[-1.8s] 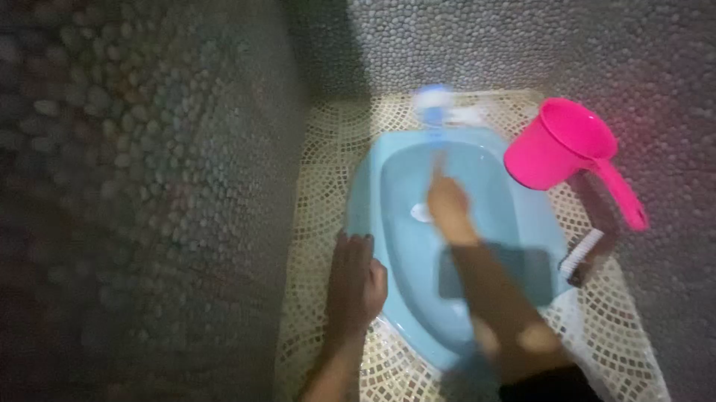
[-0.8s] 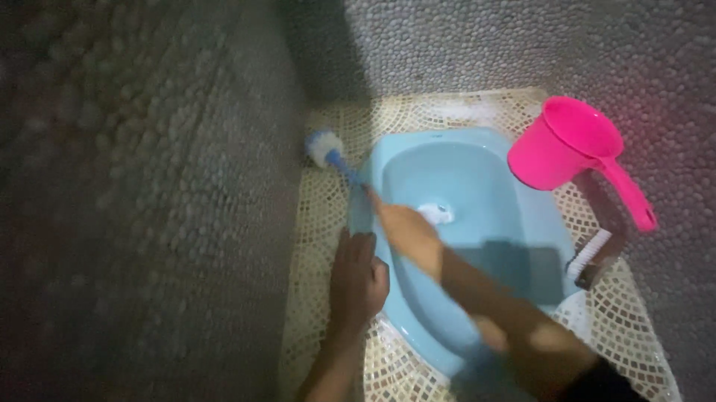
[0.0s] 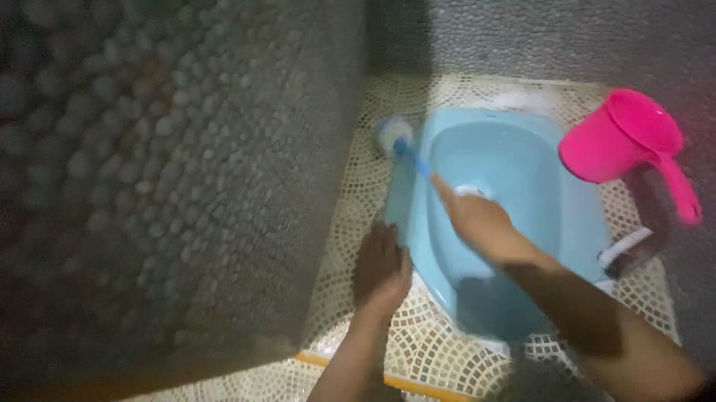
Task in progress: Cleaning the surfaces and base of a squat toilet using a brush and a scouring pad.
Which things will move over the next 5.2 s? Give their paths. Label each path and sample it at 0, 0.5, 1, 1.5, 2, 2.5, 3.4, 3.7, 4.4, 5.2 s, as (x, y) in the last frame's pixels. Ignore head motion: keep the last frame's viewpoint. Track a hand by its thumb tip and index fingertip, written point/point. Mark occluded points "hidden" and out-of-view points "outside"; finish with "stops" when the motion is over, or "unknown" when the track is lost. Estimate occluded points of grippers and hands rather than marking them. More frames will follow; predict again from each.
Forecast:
blue toilet brush with white bristles: (418, 164) (410, 203) (385, 206) (383, 168) (390, 112) (432, 129) (398, 209) (389, 286) (369, 212) (389, 315)
left hand: (404, 247)/(387, 225) (392, 252)/(371, 232) (392, 246)/(369, 235) (389, 240)/(369, 226) (382, 238)/(366, 221) (381, 237)/(360, 221) (370, 289)/(342, 264) (372, 294)/(341, 266) (352, 303)/(337, 275) (352, 312)/(351, 319)
right hand: (455, 207)/(439, 174) (453, 248)/(431, 214) (406, 201)/(405, 175) (399, 186)/(399, 160) (410, 155)/(401, 120) (445, 161)/(442, 137) (426, 259)/(416, 224) (434, 343)/(416, 292) (382, 258)/(382, 224) (435, 393)/(414, 330)

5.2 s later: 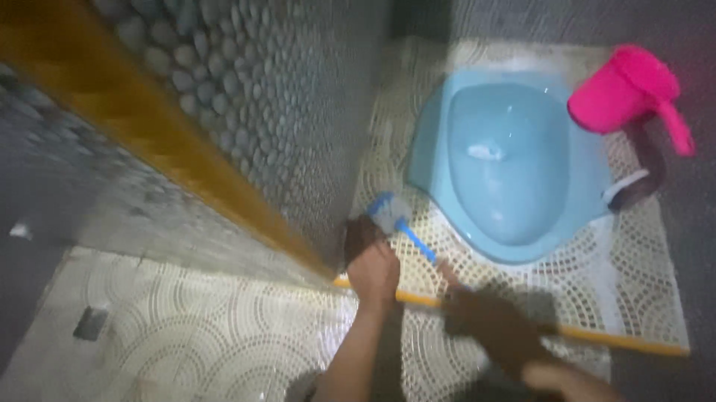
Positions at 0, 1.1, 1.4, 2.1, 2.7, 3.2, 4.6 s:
blue toilet brush with white bristles: (415, 239) (415, 179) (416, 128) (512, 66) (468, 82) (450, 70) (451, 87)
left hand: (381, 237)/(378, 247) (413, 237)/(390, 204) (418, 223)/(391, 190) (431, 197)/(396, 166) (427, 183)/(396, 156) (426, 188)/(394, 164) (422, 182)/(406, 152)
right hand: (456, 304)/(438, 252) (452, 232)/(440, 192) (441, 166)/(430, 136) (518, 105)/(513, 78) (499, 100)/(510, 105) (486, 99)/(488, 96) (469, 131)/(473, 103)

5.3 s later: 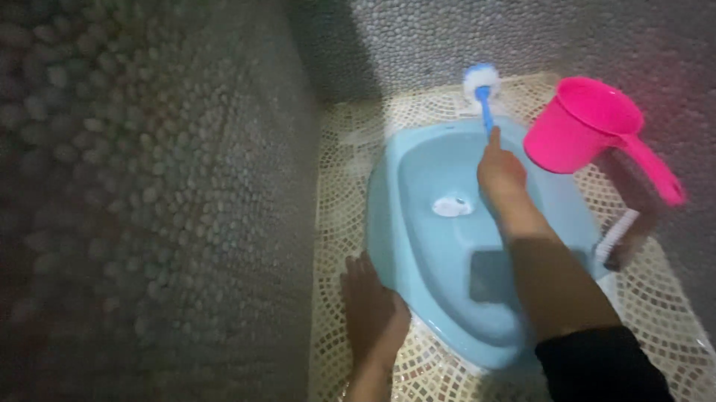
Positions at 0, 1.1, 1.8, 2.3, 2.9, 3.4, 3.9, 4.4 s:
blue toilet brush with white bristles: (487, 113) (375, 214) (358, 309) (365, 292) (359, 288) (361, 292) (359, 281) (365, 213)
left hand: (388, 288)/(361, 253) (384, 289)/(363, 257) (361, 358)/(344, 330) (369, 360)/(354, 317) (363, 316)/(363, 329) (373, 377)/(359, 335) (361, 328)/(356, 308) (366, 256)/(352, 224)
right hand: (482, 156)/(488, 130) (403, 272)/(394, 240) (494, 337)/(491, 312) (486, 338)/(484, 337) (484, 334)/(489, 348) (485, 327)/(490, 343) (484, 326)/(491, 341) (483, 322)/(490, 336)

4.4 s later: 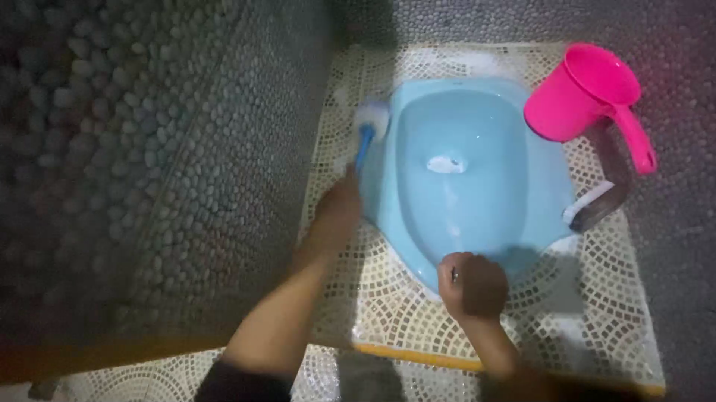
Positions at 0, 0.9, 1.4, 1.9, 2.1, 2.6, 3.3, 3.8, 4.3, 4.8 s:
blue toilet brush with white bristles: (362, 151) (386, 98) (389, 95) (372, 180) (365, 196) (373, 205) (367, 264) (404, 289) (363, 277) (367, 214)
left hand: (358, 189)/(349, 161) (401, 124)/(396, 118) (403, 129)/(397, 132) (409, 206)/(405, 202) (394, 222)/(390, 223) (369, 274)/(340, 247) (347, 289)/(312, 264) (357, 286)/(321, 258) (365, 288)/(327, 256) (391, 269)/(355, 236)
right hand: (451, 256)/(456, 270) (464, 248)/(460, 259) (460, 261)/(457, 263) (418, 231)/(419, 212) (398, 225)/(400, 199) (403, 240)/(396, 216) (429, 319)/(398, 283) (467, 357)/(438, 311) (408, 332)/(391, 292) (404, 257)/(395, 218)

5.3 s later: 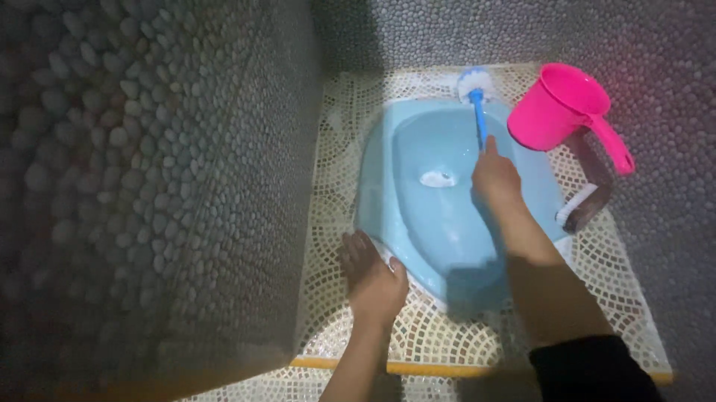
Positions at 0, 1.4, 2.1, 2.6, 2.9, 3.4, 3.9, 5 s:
blue toilet brush with white bristles: (481, 121) (367, 95) (361, 155) (374, 178) (387, 187) (371, 233) (425, 295) (401, 300)
left hand: (393, 261)/(356, 234) (398, 254)/(368, 225) (394, 252)/(365, 221) (381, 253)/(352, 226) (391, 271)/(352, 250) (381, 302)/(341, 285) (371, 300)/(336, 283) (354, 308)/(339, 303)
right hand: (480, 159)/(488, 134) (371, 142)/(387, 111) (395, 200)/(381, 166) (411, 225)/(397, 192) (429, 238)/(414, 200) (405, 271)/(395, 241) (482, 350)/(478, 346) (446, 328)/(453, 309)

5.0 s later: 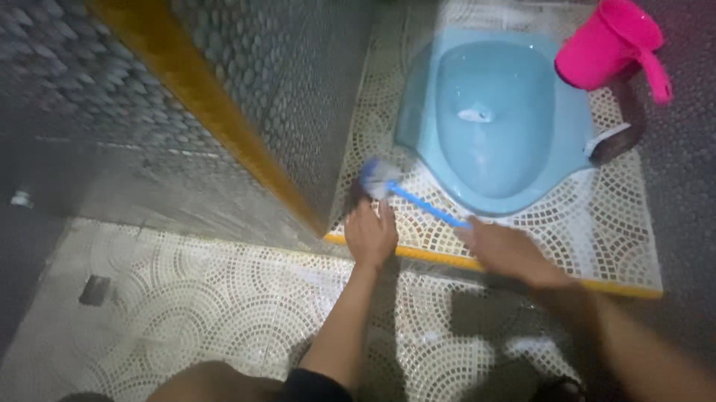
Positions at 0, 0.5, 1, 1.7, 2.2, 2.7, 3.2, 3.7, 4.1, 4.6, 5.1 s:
blue toilet brush with white bristles: (425, 205) (422, 218) (402, 214) (405, 185) (407, 227) (428, 223) (466, 228) (475, 209) (506, 225) (499, 214) (494, 214)
left hand: (385, 199)/(370, 197) (381, 200)/(364, 187) (370, 203)/(360, 209) (361, 166)/(363, 167) (367, 205)/(366, 208) (391, 208)/(390, 209) (429, 212)/(429, 213) (438, 185)/(436, 182) (466, 197)/(465, 199) (458, 180)/(456, 184) (454, 174)/(450, 187)
right hand: (463, 230)/(471, 221) (474, 239)/(481, 230) (440, 245)/(448, 239) (434, 201)/(447, 194) (453, 246)/(466, 235) (474, 242)/(490, 235) (533, 243)/(535, 245) (525, 243)/(526, 232) (555, 244)/(560, 248) (554, 247)/(568, 246) (551, 251)/(549, 237)

